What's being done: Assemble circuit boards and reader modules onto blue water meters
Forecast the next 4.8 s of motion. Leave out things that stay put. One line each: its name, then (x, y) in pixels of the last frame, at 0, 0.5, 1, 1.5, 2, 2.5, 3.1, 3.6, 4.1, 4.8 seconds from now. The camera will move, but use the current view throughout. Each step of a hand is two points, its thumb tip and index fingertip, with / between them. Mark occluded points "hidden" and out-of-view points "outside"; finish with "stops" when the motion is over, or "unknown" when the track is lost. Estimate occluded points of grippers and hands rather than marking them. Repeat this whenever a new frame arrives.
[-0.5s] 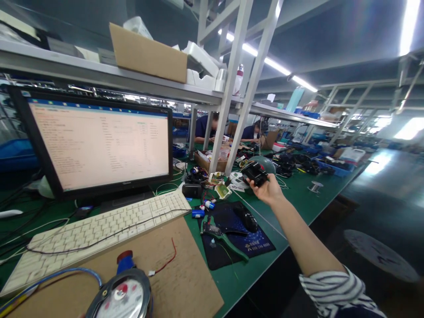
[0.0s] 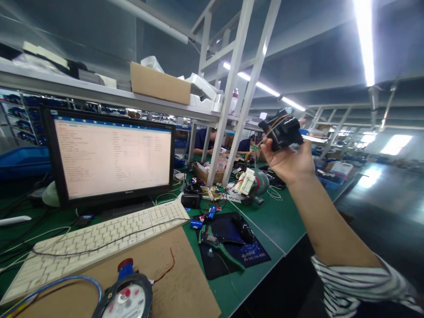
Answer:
black plastic meter housing: (283, 130) (276, 74) (289, 76) (248, 163) (242, 199) (247, 164) (90, 303) (92, 301) (87, 299) (87, 296)
white reader module with circuit board and wires: (246, 183) (244, 160) (238, 171) (204, 208) (201, 231) (177, 185) outside outside outside outside
green-handled wire stripper: (217, 245) (217, 245) (217, 245) (217, 245) (217, 245) (217, 245) (217, 245) (217, 245) (217, 245) (225, 230)
right hand: (295, 136)/(278, 133) (321, 65)/(290, 65) (341, 68)/(297, 73) (259, 161)/(255, 162) (242, 194)/(244, 196) (257, 167)/(251, 169) (135, 241)/(133, 251) (135, 255)/(138, 254) (190, 223)/(188, 217) (234, 242)/(232, 232)

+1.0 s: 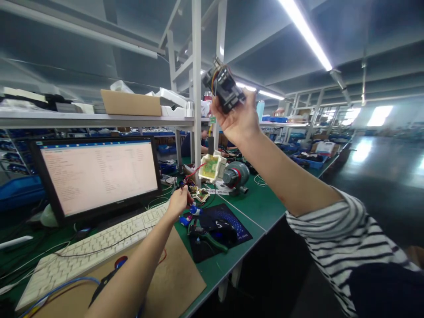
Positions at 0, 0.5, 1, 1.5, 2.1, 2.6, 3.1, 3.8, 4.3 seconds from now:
black plastic meter housing: (225, 87) (215, 160) (218, 191) (214, 161) (80, 275) (84, 278) (75, 266) (78, 272) (75, 277)
white reader module with circuit board and wires: (211, 168) (186, 205) (185, 225) (153, 188) outside outside outside stops
green-handled wire stripper: (204, 236) (204, 236) (204, 236) (204, 236) (204, 236) (204, 236) (204, 236) (209, 222) (141, 195)
left hand: (189, 187)/(191, 198) (166, 183)/(168, 193) (174, 193)/(171, 205) (109, 168)/(116, 169) outside (34, 307)/(37, 303) (100, 265)/(98, 255) (119, 280)/(109, 254) (120, 282)/(111, 254)
right hand: (244, 84)/(223, 88) (225, 157)/(221, 158) (221, 187)/(223, 189) (223, 162)/(219, 164) (124, 241)/(123, 249) (125, 252)/(129, 252) (170, 218)/(171, 214) (217, 230)/(216, 222) (121, 230)/(128, 229)

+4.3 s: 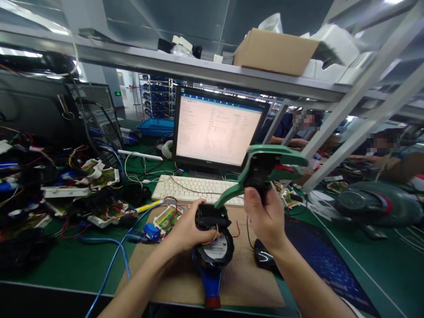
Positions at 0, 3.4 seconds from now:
green-handled wire stripper: (264, 168) outside

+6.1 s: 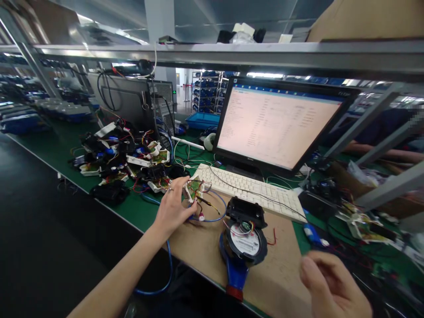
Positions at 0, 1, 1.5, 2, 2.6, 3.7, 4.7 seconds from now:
white reader module with circuit board and wires: (193, 190) (198, 203) (209, 185) (188, 176) (211, 203) (203, 188) (204, 187)
blue cable with probe plug: hidden (175, 227) (174, 236) (172, 245) stops
left hand: (194, 201)/(190, 179) (194, 227)/(195, 217) (209, 216)/(199, 190) (198, 186)/(192, 180) (208, 204)/(202, 190) (200, 189)/(199, 187) (208, 190)/(203, 188)
right hand: (288, 251)/(286, 251) (202, 167)/(204, 174) (213, 148)/(209, 156) (238, 181)/(239, 188) (236, 187)/(237, 197) (256, 201)/(250, 197) (248, 195)/(249, 180)

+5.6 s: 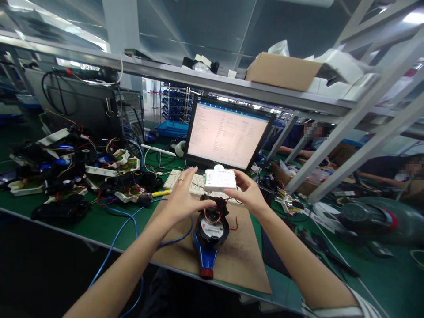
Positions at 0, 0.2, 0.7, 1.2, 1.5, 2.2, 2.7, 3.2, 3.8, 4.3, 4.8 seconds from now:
white reader module with circuit board and wires: (220, 179) (226, 180) (221, 178) (223, 171) (221, 172) (215, 202) stops
left hand: (214, 201)/(201, 170) (213, 197)/(205, 171) (229, 191)/(211, 172) (228, 193)/(211, 165) (219, 189)/(212, 171) (197, 206)/(195, 183) (210, 210)/(207, 192) stops
right hand: (224, 191)/(226, 172) (235, 185)/(227, 171) (232, 164)/(226, 169) (224, 174)/(226, 164) (230, 180)/(224, 163) (223, 211)/(213, 191) (223, 213)/(216, 202) stops

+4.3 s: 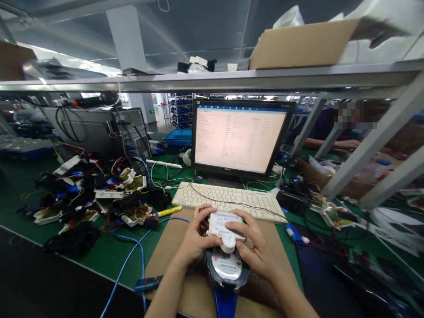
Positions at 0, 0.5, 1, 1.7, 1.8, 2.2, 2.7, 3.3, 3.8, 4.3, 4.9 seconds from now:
blue cable with probe plug: (148, 284) (148, 284) (148, 284) (148, 284) (148, 284) (148, 284) (148, 284) (148, 284) (148, 284) (148, 284) (141, 256)
left hand: (221, 243)/(216, 212) (221, 242)/(215, 212) (221, 242)/(216, 212) (221, 242)/(215, 212) (221, 242)/(215, 212) (222, 242)/(215, 211) (222, 243)/(216, 212) (222, 242)/(216, 212) (221, 242)/(216, 212) (192, 236)/(191, 207) (150, 261)/(154, 251)
right hand: (237, 242)/(227, 228) (238, 242)/(227, 229) (238, 242)/(227, 228) (239, 244)/(227, 228) (239, 243)/(227, 228) (238, 242)/(228, 228) (239, 243)/(227, 228) (239, 243)/(227, 228) (239, 243)/(227, 228) (240, 242)/(233, 218) (239, 241)/(234, 219)

